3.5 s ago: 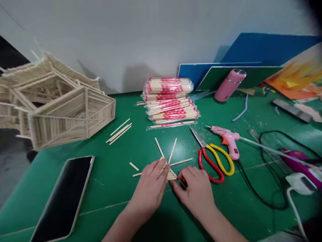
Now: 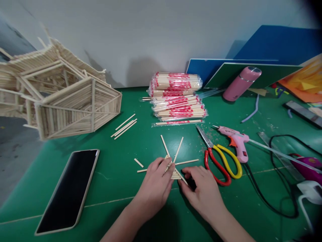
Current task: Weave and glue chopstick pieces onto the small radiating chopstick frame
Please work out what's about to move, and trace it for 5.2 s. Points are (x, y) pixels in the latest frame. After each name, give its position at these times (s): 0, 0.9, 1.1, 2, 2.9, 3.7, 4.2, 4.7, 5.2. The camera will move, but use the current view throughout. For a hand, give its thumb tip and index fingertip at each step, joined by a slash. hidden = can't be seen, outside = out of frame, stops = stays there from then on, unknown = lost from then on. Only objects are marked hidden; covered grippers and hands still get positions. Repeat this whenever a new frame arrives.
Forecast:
pink hot glue gun: (236, 138) (236, 138) (236, 138) (249, 135) (220, 183) (232, 166) (233, 149) (234, 138) (234, 138)
right hand: (182, 180)/(182, 177) (196, 183)/(193, 178) (199, 181)/(197, 176) (242, 151)/(243, 144) (229, 202)/(220, 191) (237, 185)/(231, 179) unknown

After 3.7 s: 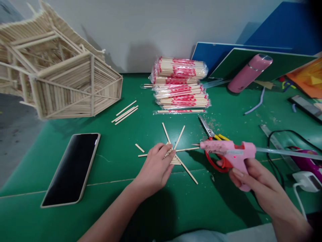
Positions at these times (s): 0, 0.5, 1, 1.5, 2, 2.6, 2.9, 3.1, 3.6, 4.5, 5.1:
pink hot glue gun: (232, 152) (234, 138) (235, 128) stops
small radiating chopstick frame: (172, 153) (172, 152) (173, 152) (173, 152) (172, 155) (176, 167) stops
left hand: (171, 164)/(178, 154) (171, 164)/(178, 154) (171, 164)/(177, 153) (171, 164)/(178, 154) (171, 168)/(178, 156) (174, 181)/(183, 166) (173, 181)/(183, 165) (182, 181)/(190, 163) (205, 176)/(197, 151) unknown

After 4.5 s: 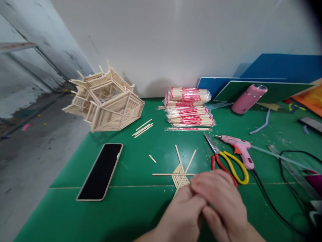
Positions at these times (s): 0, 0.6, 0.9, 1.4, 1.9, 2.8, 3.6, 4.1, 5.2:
small radiating chopstick frame: (183, 175) (183, 175) (183, 175) (182, 173) (177, 167) (180, 162) stops
short chopstick piece: (152, 159) (155, 160) (156, 155) (159, 176) (158, 170) (153, 174) hidden hidden (181, 176)
right hand: (202, 205)/(192, 190) (237, 172)/(236, 164) (229, 179)/(226, 171) (196, 191)/(198, 196) (194, 180)/(195, 183) unknown

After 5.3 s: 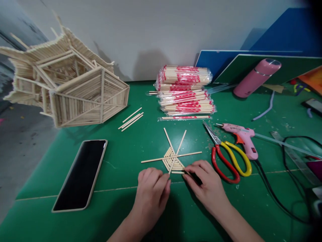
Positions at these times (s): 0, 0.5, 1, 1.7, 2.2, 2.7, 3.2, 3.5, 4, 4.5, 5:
short chopstick piece: (178, 173) (177, 174) (209, 169) (200, 164) (163, 150) (166, 149) (157, 146) stops
clear and red chopstick wrapper: (185, 118) (185, 118) (185, 118) (185, 118) (185, 118) (185, 118) (185, 118) (182, 116) (179, 114) (138, 139) (174, 171)
full-length wooden chopstick: hidden hidden hidden hidden hidden hidden hidden hidden hidden (140, 134) (158, 147)
full-length wooden chopstick: hidden hidden hidden hidden hidden hidden hidden hidden hidden (139, 139) (156, 151)
left hand: (168, 182)/(171, 181) (169, 181)/(167, 183) (167, 181)/(166, 187) (155, 178)/(156, 179) (159, 153)/(161, 149) (162, 149)/(162, 151) (154, 146)/(154, 149) (155, 147)/(154, 149) (156, 131)/(156, 131) (103, 109)/(115, 112) (168, 155)/(175, 156)
right hand: (187, 175)/(184, 171) (185, 175)/(183, 177) (213, 174)/(211, 173) (206, 169)/(201, 162) (168, 148)/(163, 143) (171, 146)/(166, 141) (204, 117)/(201, 113) (186, 115)/(186, 110) (177, 115)/(176, 111) (173, 154)/(164, 163) (179, 178)/(174, 190)

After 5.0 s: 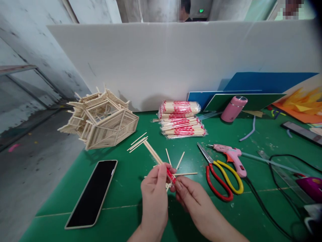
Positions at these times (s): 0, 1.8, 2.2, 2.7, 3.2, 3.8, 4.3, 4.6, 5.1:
full-length wooden chopstick: (160, 161) (216, 173) (200, 175) (210, 176) (198, 183) (173, 197) (161, 200) (161, 204) (173, 181)
full-length wooden chopstick: (159, 163) (215, 171) (199, 174) (136, 163) (139, 167) stops
left hand: (167, 167)/(172, 169) (91, 188)/(91, 177) (184, 197)/(186, 211) (135, 168)/(135, 171) (151, 172)/(150, 174) (170, 202)/(174, 194) (177, 195)/(179, 190) (180, 198)/(182, 192) (176, 198)/(180, 193)
right hand: (174, 183)/(172, 196) (238, 155)/(233, 168) (202, 169)/(194, 171) (218, 165)/(209, 173) (204, 171)/(199, 181) (205, 178)/(200, 180) (204, 180)/(193, 178) (195, 188)/(193, 193) (205, 180)/(205, 186)

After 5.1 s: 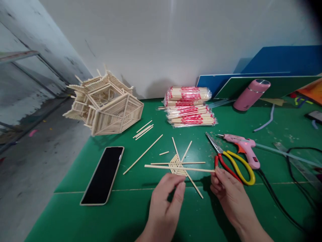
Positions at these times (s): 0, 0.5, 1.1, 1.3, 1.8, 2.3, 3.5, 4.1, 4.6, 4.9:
full-length wooden chopstick: (180, 168) (170, 175) (158, 184) (158, 183) (164, 184) (159, 180) (158, 177) stops
left hand: (184, 186)/(188, 181) (147, 173)/(153, 167) (172, 184)/(173, 187) (175, 183)/(175, 186) (177, 184)/(179, 185) (175, 178)/(176, 178) (176, 175)/(175, 178) (176, 174)/(176, 180) (176, 175)/(177, 177) (177, 173)/(179, 176)
right hand: (215, 169)/(214, 175) (215, 190)/(211, 190) (195, 186)/(188, 178) (194, 185)/(187, 181) (198, 182)/(199, 186) (198, 181)/(196, 176) (195, 177)/(192, 176) stops

